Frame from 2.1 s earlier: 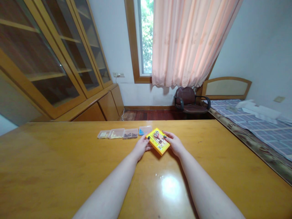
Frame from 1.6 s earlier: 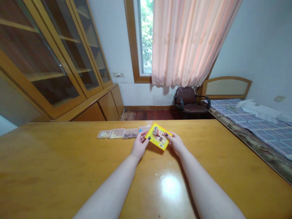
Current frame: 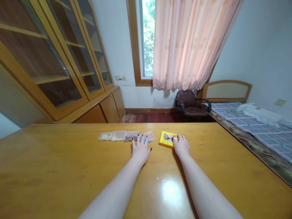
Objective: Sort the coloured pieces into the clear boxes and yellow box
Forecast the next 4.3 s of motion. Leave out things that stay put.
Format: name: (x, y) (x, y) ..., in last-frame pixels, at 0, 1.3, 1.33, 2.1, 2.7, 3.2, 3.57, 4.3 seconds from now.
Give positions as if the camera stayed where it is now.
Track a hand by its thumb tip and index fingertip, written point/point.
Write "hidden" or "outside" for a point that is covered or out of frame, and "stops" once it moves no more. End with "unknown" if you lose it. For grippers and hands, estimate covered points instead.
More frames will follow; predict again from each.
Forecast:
yellow box with picture label: (169, 140) (158, 144) stops
clear box of blue pieces: (147, 137) (158, 143) (158, 143) (158, 140) stops
clear box of dark brown pieces: (132, 136) (132, 136) (132, 136) (133, 136) (139, 139) (140, 141) (146, 136) (163, 134)
left hand: (151, 148)/(148, 138) (157, 155)/(156, 139) (157, 155)/(156, 138) (140, 141)/(136, 134) (143, 141)/(139, 134) (143, 146)/(139, 138) (150, 143)/(145, 133) (154, 144)/(149, 131)
right hand: (174, 139)/(177, 134) (165, 143)/(166, 134) (164, 143)/(165, 134) (164, 142)/(165, 134) (162, 147)/(159, 139) (163, 145)/(160, 138) (163, 146)/(163, 134) (166, 140)/(169, 131)

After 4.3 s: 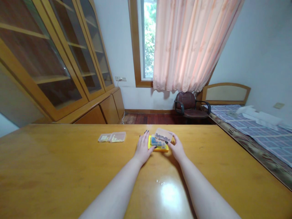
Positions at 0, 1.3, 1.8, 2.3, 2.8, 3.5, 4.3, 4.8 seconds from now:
clear box of pale yellow pieces: (118, 137) (117, 137) (136, 140) (140, 139) (156, 134) stops
left hand: (154, 146)/(149, 132) (133, 139)/(124, 132) (146, 145)/(142, 137) (140, 144)/(137, 135) (153, 139)/(151, 130) (154, 141)/(153, 130) (135, 134)/(133, 127) (119, 138)/(113, 135)
right hand: (167, 142)/(169, 133) (168, 140)/(166, 137) stops

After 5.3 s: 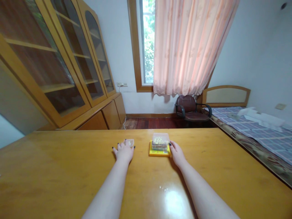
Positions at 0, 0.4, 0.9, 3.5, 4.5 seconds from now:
yellow box with picture label: (160, 149) (160, 149) (160, 149) (163, 146) (169, 143)
clear box of blue pieces: (160, 147) (160, 147) (160, 147) (163, 145) (169, 142)
clear box of dark brown pieces: (161, 144) (161, 144) (161, 144) (163, 142) (170, 139)
clear box of pale yellow pieces: (161, 139) (161, 139) (161, 139) (163, 138) (171, 135)
small clear box with label: (129, 144) (135, 144) (156, 130) (162, 131) (170, 130)
left hand: (133, 146)/(127, 140) (138, 147)/(135, 140) (158, 135)/(156, 125) (156, 152)/(153, 141) (165, 164)/(165, 148)

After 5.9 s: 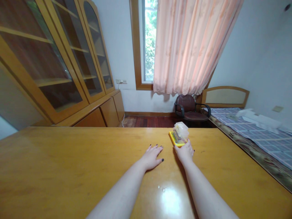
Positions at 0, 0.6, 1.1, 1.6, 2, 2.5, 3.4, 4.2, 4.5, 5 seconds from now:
right hand: (176, 146)/(189, 139) (177, 143)/(192, 139) (177, 144)/(193, 141) (181, 146)/(183, 142) (164, 152)/(166, 157) (155, 149)/(157, 142) (165, 137)/(169, 133) (155, 147)/(161, 139) unknown

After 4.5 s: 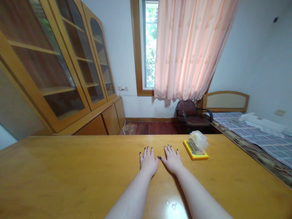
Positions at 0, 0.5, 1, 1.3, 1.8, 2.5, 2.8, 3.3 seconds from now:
yellow box with picture label: (196, 151) (196, 151) (196, 151) (194, 151) (184, 151) (170, 155) (167, 150) (167, 150)
clear box of blue pieces: (196, 149) (196, 149) (196, 149) (195, 149) (184, 149) (170, 153) (167, 149) (167, 149)
clear box of dark brown pieces: (197, 145) (197, 145) (197, 145) (196, 146) (185, 146) (169, 150) (167, 146) (167, 146)
clear box of pale yellow pieces: (199, 141) (199, 141) (199, 141) (198, 142) (187, 142) (169, 146) (167, 141) (167, 141)
small clear box with label: (198, 136) (198, 136) (198, 136) (198, 137) (187, 137) (169, 141) (167, 137) (165, 138)

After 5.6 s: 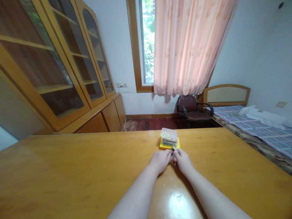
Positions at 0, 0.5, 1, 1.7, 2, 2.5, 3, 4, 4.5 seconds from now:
small clear box with label: (172, 156) (170, 154) (170, 153) (171, 150) (171, 149) (170, 147) (169, 152) (169, 150) (166, 147)
left hand: (170, 155)/(171, 155) (167, 151)/(170, 150) (163, 153)/(168, 146) (169, 156)/(170, 146) (166, 148)/(169, 144) (165, 149)/(166, 142) (164, 148)/(166, 143) (167, 150)/(167, 144) (163, 145)/(163, 141)
right hand: (173, 149)/(173, 156) (172, 151)/(172, 149) (172, 158)/(170, 147) (174, 152)/(176, 143) (179, 147)/(178, 142) (175, 149)/(176, 141) (173, 153)/(172, 147) (179, 147)/(174, 146) (171, 152)/(170, 150)

